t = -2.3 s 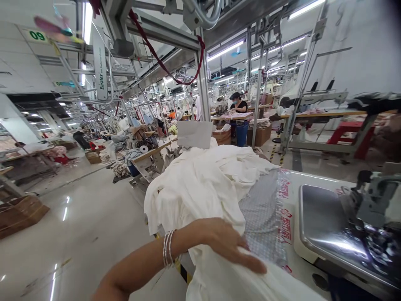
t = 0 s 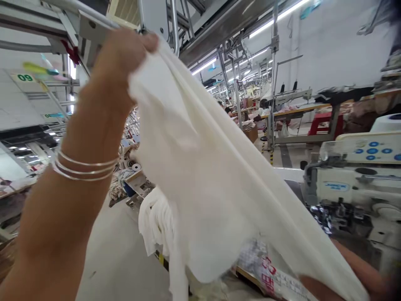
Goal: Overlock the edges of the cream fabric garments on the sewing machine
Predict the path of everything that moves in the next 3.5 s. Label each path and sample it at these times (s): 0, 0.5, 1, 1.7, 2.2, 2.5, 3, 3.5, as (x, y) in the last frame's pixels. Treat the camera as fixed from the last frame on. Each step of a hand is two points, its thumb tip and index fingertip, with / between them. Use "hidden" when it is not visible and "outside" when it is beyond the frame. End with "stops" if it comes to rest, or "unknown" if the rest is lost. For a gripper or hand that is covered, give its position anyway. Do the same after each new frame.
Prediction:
cream fabric garment: hidden hidden (229, 242) (307, 278) outside outside (285, 280) (276, 264)

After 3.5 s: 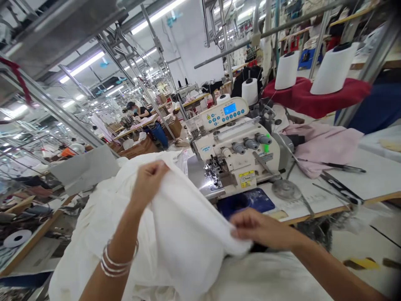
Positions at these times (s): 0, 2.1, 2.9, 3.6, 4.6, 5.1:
cream fabric garment: (188, 238) (215, 249) (195, 211) (192, 211) (203, 212) (202, 206)
left hand: (175, 165)/(164, 179) (166, 232)/(157, 252) (215, 200)/(212, 188) (220, 197)/(218, 185) (184, 209)/(187, 213) (182, 193)/(183, 202)

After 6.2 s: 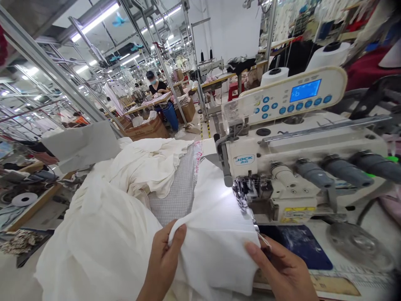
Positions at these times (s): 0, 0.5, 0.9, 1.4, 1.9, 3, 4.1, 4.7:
cream fabric garment: (216, 242) (212, 238) (217, 242) (213, 236) (213, 235) (204, 227) (202, 218) (201, 211)
left hand: (186, 222)/(181, 244) (183, 206)/(185, 220) (209, 244)/(192, 222) (176, 251)/(183, 250) (185, 233)/(187, 240) (184, 205)/(181, 220) (227, 233)/(249, 226) (230, 222)/(234, 214)
right hand: (246, 244)/(253, 262) (243, 245)/(244, 255) (248, 242)/(241, 244) unknown

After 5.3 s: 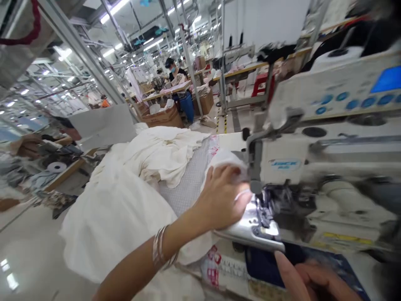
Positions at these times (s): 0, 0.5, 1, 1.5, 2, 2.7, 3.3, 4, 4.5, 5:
cream fabric garment: (197, 242) outside outside outside (179, 290) hidden outside (232, 266) (211, 256) (223, 264)
left hand: (250, 195)/(247, 196) (228, 164)/(231, 155) (150, 299)/outside (115, 187)/(128, 184) outside unknown

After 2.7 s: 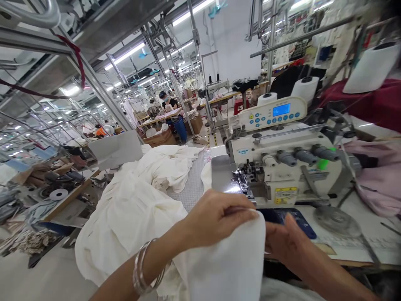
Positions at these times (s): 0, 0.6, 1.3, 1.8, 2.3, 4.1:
cream fabric garment: (222, 259) (233, 250) (230, 218) (216, 213) (223, 212) (226, 216)
left hand: (256, 219)/(258, 227) (244, 198)/(245, 205) (227, 186)/(229, 189) (248, 201)/(250, 191) (243, 203)/(252, 193) (205, 205)/(207, 215)
right hand: (271, 215)/(247, 240) (255, 197)/(246, 199) (249, 186)/(255, 189) (254, 199)/(254, 206) (256, 204)/(252, 206) (245, 217)/(248, 228)

